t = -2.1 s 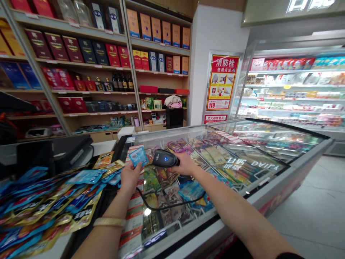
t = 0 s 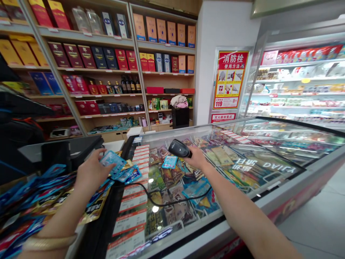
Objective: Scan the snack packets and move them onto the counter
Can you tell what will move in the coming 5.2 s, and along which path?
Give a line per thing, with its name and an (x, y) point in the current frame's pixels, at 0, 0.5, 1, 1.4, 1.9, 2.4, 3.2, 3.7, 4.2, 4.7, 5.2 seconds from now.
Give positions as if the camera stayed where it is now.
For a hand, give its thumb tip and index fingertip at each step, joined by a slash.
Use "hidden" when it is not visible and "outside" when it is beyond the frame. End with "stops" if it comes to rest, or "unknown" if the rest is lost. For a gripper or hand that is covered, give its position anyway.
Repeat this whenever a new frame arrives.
black barcode scanner: (179, 149) (178, 149) (174, 153) (171, 156) (171, 158) (171, 157) (183, 145) (186, 145) (182, 147) (182, 147) (176, 150)
light blue snack packet: (112, 160) (146, 157) (147, 158) (145, 158) (145, 157) (145, 156) (157, 157) (169, 164) stops
gold snack packet: (115, 169) (115, 169) (115, 169) (115, 169) (115, 169) (115, 169) (115, 169) (115, 169) (123, 167) (121, 163) (147, 154)
left hand: (116, 165)/(109, 153) (146, 156)/(141, 154) (152, 161)/(146, 158) (149, 160)/(146, 157) (151, 162)/(148, 157) (152, 162)/(149, 158) (161, 162)/(160, 159) (161, 160)/(160, 154) (120, 168)/(113, 165) (115, 169)/(111, 163) (146, 159)/(141, 158)
right hand: (183, 158)/(181, 152) (182, 158)/(180, 153) (178, 163)/(176, 157) (176, 166)/(174, 161) (175, 167)/(174, 163) (176, 166)/(174, 162) (186, 155)/(185, 149) (189, 153)/(189, 149) (186, 156)/(186, 151) (186, 156)/(186, 151) (180, 159)/(178, 154)

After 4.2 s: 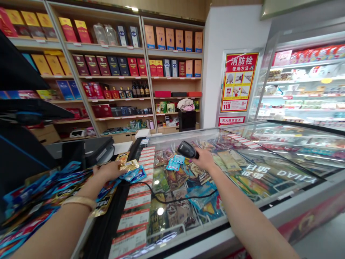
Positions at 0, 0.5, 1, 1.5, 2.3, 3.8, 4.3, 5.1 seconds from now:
black barcode scanner: (187, 150) (186, 150) (181, 152) (176, 158) (177, 158) (186, 148) (183, 149) (172, 162)
gold snack packet: (129, 166) (128, 163) (151, 155) (154, 159) (154, 159) (176, 162) stops
light blue snack packet: hidden hidden (123, 171) (123, 171) (123, 171) hidden (137, 158) (147, 163)
left hand: (128, 167)/(121, 164) (123, 168)/(119, 163) (151, 160)/(146, 159) (153, 165)/(150, 164) (153, 165)/(150, 163) unknown
right hand: (191, 159)/(191, 153) (190, 159)/(190, 154) (184, 162)/(182, 156) (181, 167)/(179, 163) (181, 166)/(180, 162) (189, 158)/(189, 152) (188, 158)/(187, 153) (176, 171)/(174, 165)

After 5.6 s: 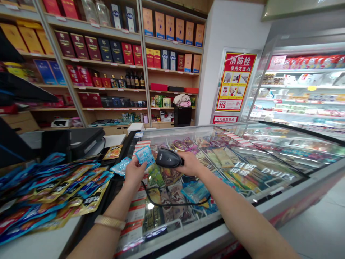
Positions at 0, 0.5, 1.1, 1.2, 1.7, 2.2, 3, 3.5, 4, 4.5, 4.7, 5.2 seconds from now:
black barcode scanner: (169, 158) (176, 149) (183, 144) (183, 145) (181, 147) (180, 148) (172, 156) (171, 157) (182, 145) (182, 146) stops
light blue snack packet: (144, 156) (145, 156) (170, 159) (170, 159) (170, 159) (170, 159) (170, 159) (170, 159) (170, 159) hidden hidden hidden
light blue snack packet: (121, 167) (121, 167) (121, 167) (121, 167) (127, 163) (127, 159) (133, 152) (135, 152) (155, 157) (170, 159) stops
blue snack packet: (133, 169) (133, 169) (133, 169) (133, 169) (133, 169) (133, 169) (133, 169) (133, 169) (133, 169) (133, 169) (136, 164) (132, 155)
left hand: (149, 161)/(148, 155) (148, 163)/(149, 157) (157, 162)/(158, 154) (145, 160)/(144, 152) (128, 166)/(121, 163) (125, 161)/(124, 157) (137, 153)/(130, 152) (139, 154)/(133, 153) (155, 159)/(151, 157) (149, 163)/(147, 156) (143, 166)/(134, 163) (133, 159)/(133, 160)
right hand: (174, 167)/(172, 162) (180, 159)/(179, 154) (187, 153)/(186, 148) (186, 154)/(186, 148) (185, 156)/(183, 149) (184, 157)/(184, 150) (176, 166)/(173, 160) (175, 167)/(172, 158) (185, 155)/(184, 149) (186, 155)/(186, 149) (186, 155)/(186, 150) (184, 156)/(183, 150)

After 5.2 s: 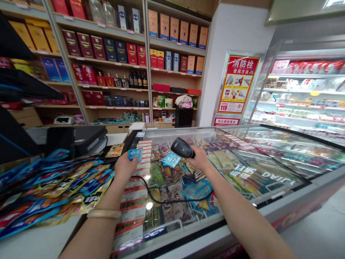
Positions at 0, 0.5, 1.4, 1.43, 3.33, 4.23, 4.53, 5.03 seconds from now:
black barcode scanner: (182, 148) (173, 157) (174, 156) (174, 156) (181, 146) (174, 154) (174, 154) (181, 149)
blue snack packet: (135, 154) (138, 154) (141, 155) (141, 155) (169, 176) stops
orange-gold snack packet: (115, 150) (115, 150) (115, 150) (115, 150) hidden (143, 146) (143, 146) (159, 158)
left hand: (135, 157)/(135, 158) (138, 155)/(135, 152) (140, 155)/(137, 151) (140, 156)/(138, 151) unknown
right hand: (185, 157)/(184, 151) (177, 167)/(174, 160) (178, 166)/(174, 157) (179, 165)/(175, 157) (186, 155)/(185, 151) (179, 165)/(175, 159) (180, 165)/(175, 159) (185, 158)/(183, 153)

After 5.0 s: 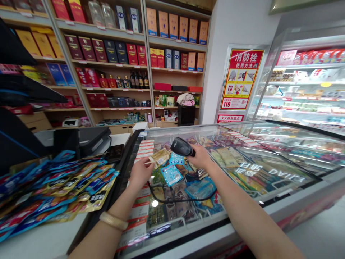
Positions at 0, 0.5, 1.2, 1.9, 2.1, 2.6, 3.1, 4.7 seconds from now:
black barcode scanner: (182, 147) (182, 148) (180, 149) (180, 148) (177, 151) (174, 158) (174, 158) (183, 144)
light blue snack packet: hidden hidden (64, 156) (118, 144) (145, 154) (147, 164) (147, 165) (170, 159)
left hand: (156, 163)/(154, 159) (116, 161)/(112, 153) (83, 166)/(82, 167) (105, 146)/(105, 145) (135, 151)/(136, 152) (141, 156)/(142, 156) (141, 157)/(143, 157) (124, 144)/(124, 145)
right hand: (187, 156)/(185, 151) (186, 156)/(184, 151) (186, 158)/(183, 150) (185, 157)/(182, 149) (183, 160)/(180, 154) (179, 166)/(179, 161) (179, 165)/(179, 160) (188, 154)/(186, 147)

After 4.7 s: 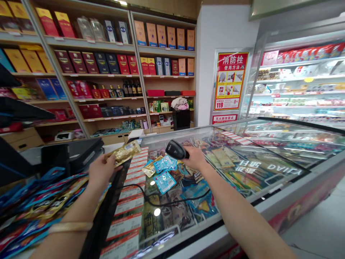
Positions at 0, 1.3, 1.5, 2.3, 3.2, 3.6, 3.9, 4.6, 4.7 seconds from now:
black barcode scanner: (176, 150) (170, 156) (170, 156) (182, 147) (177, 150) (172, 154) (168, 163) (167, 166) (166, 166)
gold snack packet: (125, 153) (135, 162) (135, 162) (150, 175) stops
light blue snack packet: hidden hidden hidden hidden hidden (139, 164) (137, 172) stops
left hand: (115, 156)/(116, 157) (136, 165)/(131, 165) (136, 165)/(131, 165) (128, 168)/(127, 158) unknown
right hand: (182, 159)/(180, 152) (174, 166)/(172, 160) (175, 166)/(171, 160) (184, 155)/(185, 151) (181, 159)/(180, 153) (178, 163)/(176, 159) (175, 171)/(172, 166) (172, 174)/(171, 170) (172, 175)/(171, 170)

